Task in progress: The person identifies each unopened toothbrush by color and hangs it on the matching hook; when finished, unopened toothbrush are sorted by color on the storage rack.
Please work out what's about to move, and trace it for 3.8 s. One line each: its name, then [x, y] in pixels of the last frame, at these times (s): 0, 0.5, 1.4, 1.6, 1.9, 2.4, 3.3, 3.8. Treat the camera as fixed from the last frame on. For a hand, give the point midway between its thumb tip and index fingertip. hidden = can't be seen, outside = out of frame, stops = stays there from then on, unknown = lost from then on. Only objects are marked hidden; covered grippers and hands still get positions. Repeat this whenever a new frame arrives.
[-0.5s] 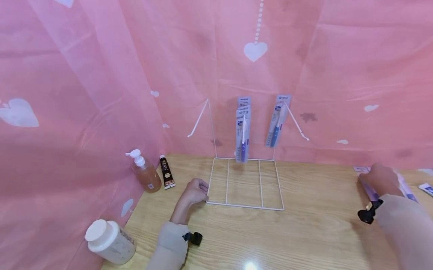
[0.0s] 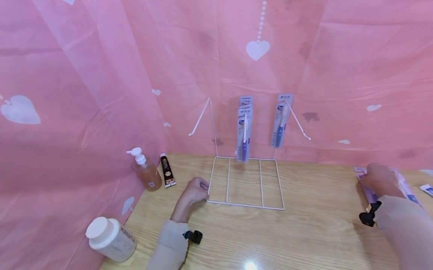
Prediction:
packaged blue toothbrush: hidden [372, 189] [348, 173] [345, 173] [336, 176] [316, 173] [296, 155] [283, 134]

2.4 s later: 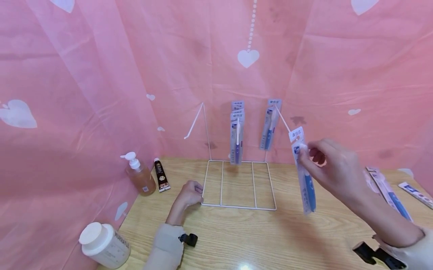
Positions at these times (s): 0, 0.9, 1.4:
packaged blue toothbrush: [304, 172] [286, 156] [274, 136]
right hand: [311, 152] [296, 141] [287, 126]

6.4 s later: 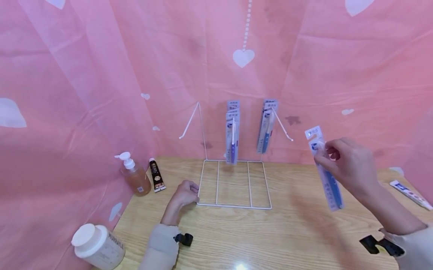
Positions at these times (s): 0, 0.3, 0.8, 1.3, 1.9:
packaged blue toothbrush: [326, 170] [316, 168] [305, 172] [289, 160] [271, 139]
right hand: [329, 153] [322, 151] [311, 155] [295, 149] [283, 129]

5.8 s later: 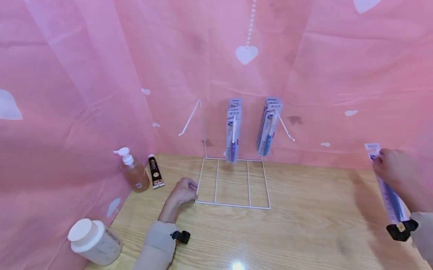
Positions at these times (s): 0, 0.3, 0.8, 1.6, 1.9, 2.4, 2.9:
packaged blue toothbrush: [386, 184] [369, 176] [340, 164] [302, 173] [297, 170] [286, 159] hidden
right hand: [385, 161] [371, 152] [343, 142] [309, 153] [306, 155] [297, 144] unknown

